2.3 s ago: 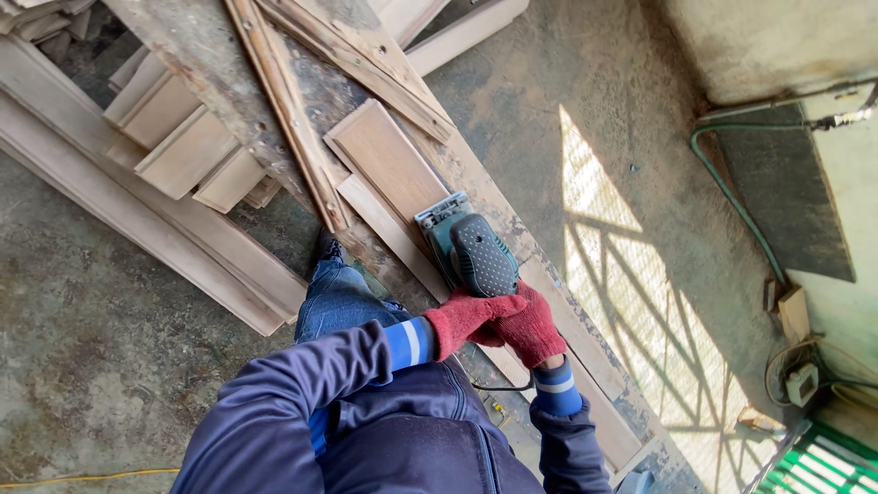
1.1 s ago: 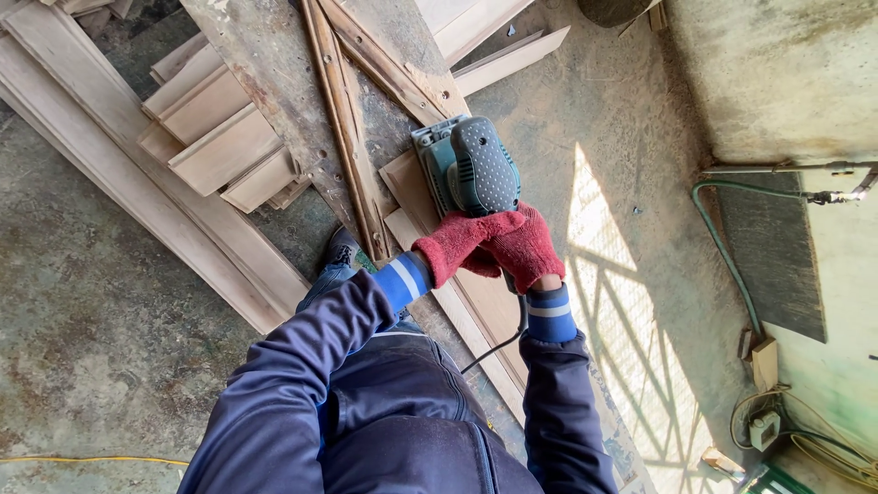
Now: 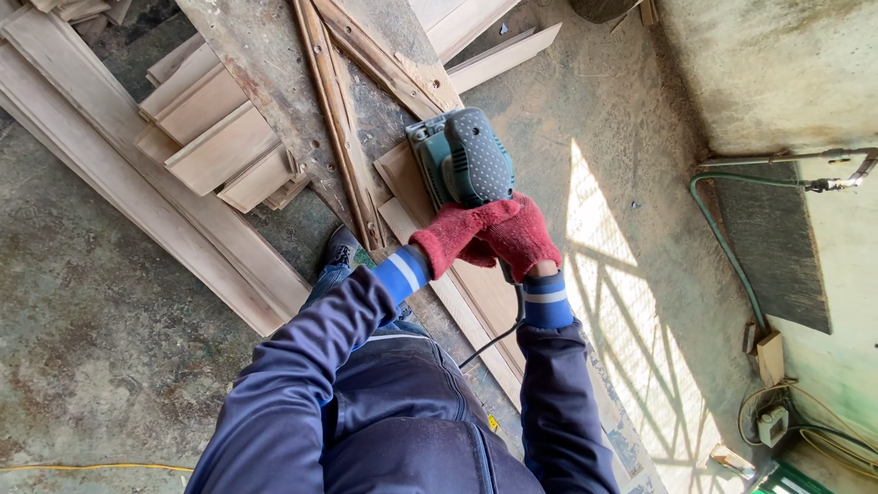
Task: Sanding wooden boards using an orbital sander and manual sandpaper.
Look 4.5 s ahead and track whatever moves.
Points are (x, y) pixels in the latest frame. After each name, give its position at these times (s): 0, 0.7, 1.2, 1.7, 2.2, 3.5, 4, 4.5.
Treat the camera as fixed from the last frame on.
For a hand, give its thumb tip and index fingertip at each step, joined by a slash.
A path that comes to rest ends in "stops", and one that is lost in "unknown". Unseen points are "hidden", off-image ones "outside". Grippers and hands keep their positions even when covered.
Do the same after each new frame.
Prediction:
teal and black orbital sander: (464, 161) (436, 204) (483, 221) (531, 285) (553, 331) (419, 193) (446, 168) (485, 228)
left hand: (511, 205)/(499, 218) (490, 249)/(479, 250) (530, 276)/(510, 279) (569, 350)/(545, 345) (587, 400)/(561, 397) (480, 239)/(461, 245) (498, 223)/(478, 228) (543, 320)/(513, 293)
right hand: (489, 208)/(483, 210) (462, 252)/(464, 248) (510, 268)/(504, 270) (537, 334)/(539, 337) (542, 393)/(550, 396) (450, 245)/(450, 245) (468, 221)/(466, 218) (494, 277)/(502, 269)

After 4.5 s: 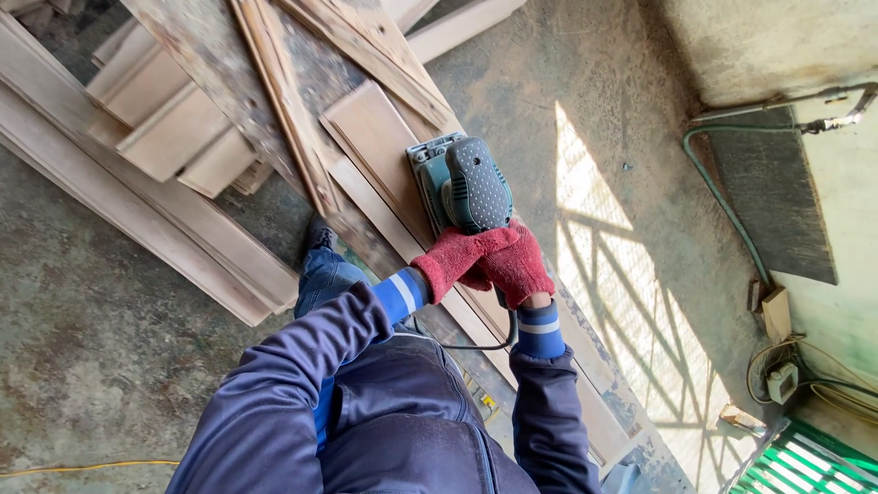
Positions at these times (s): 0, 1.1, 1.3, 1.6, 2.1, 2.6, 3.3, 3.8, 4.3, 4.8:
teal and black orbital sander: (464, 185) (556, 310) (530, 287) (491, 235) (420, 149) (467, 210) (550, 335) (567, 335) (509, 261) (506, 259)
left hand: (527, 273)/(500, 251) (593, 385)/(573, 375) (566, 331)/(548, 345) (541, 290)/(521, 295) (481, 192)/(465, 208) (516, 258)/(497, 268) (598, 398)/(569, 399) (602, 393)/(572, 388) (554, 304)/(533, 311) (557, 319)/(528, 307)
right hand: (478, 236)/(488, 229) (549, 371)/(559, 368) (531, 357)/(543, 344) (502, 295)/(512, 285) (461, 223)/(470, 221) (484, 259)/(493, 251) (544, 392)/(559, 385) (560, 383)/(562, 388) (525, 304)/(525, 300) (522, 308)/(520, 300)

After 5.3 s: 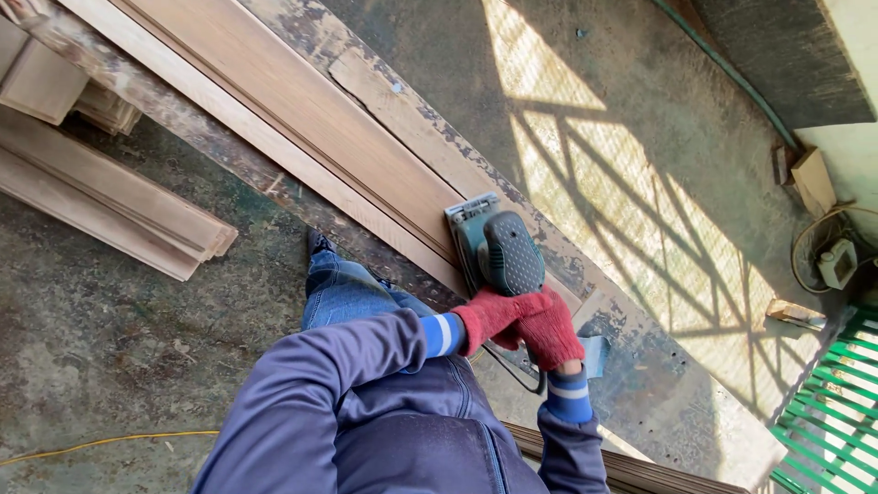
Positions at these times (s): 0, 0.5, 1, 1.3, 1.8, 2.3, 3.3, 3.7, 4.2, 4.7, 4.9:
teal and black orbital sander: (497, 247) (516, 254) (436, 215) (458, 236) (525, 277) (524, 271) (530, 284) (516, 278) (492, 271) (534, 284) (520, 279)
left hand: (546, 302)/(528, 311) (573, 311)/(548, 313) (482, 255)/(474, 259) (505, 275)/(498, 278) (567, 314)/(572, 329) (580, 322)/(573, 326) (582, 325)/(568, 345) (565, 311)/(556, 334) (552, 320)/(553, 325) (588, 319)/(568, 341) (575, 314)/(558, 332)
right hand: (518, 295)/(519, 295) (534, 305)/(537, 303) (464, 260)/(466, 255) (488, 281)/(487, 271) (557, 332)/(553, 319) (555, 315)/(556, 318) (553, 334)/(556, 332) (546, 328)/(549, 324) (516, 318)/(531, 307) (549, 331)/(563, 330) (543, 329)/(557, 321)

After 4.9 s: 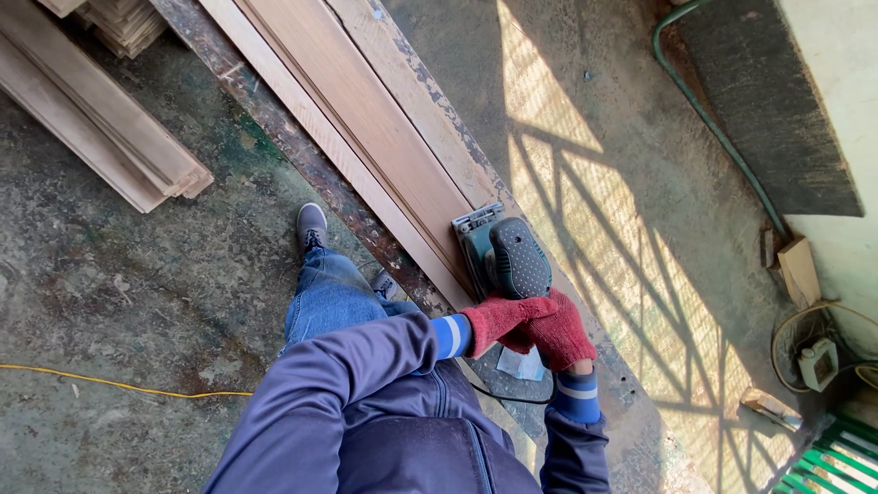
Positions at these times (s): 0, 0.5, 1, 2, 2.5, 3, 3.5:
teal and black orbital sander: (503, 254) (466, 230) (431, 153) (399, 112) (439, 193) (491, 253) (502, 248)
left hand: (552, 291)/(530, 317) (516, 270)/(502, 291) (469, 193)/(462, 216) (447, 159)/(436, 175) (479, 242)/(466, 258) (528, 310)/(505, 327) (540, 305)/(516, 313)
right hand: (517, 304)/(531, 303) (487, 272)/(492, 279) (446, 211)/(455, 213) (418, 166)/(430, 173) (449, 244)/(462, 252) (496, 303)/(504, 306) (507, 301)/(515, 306)

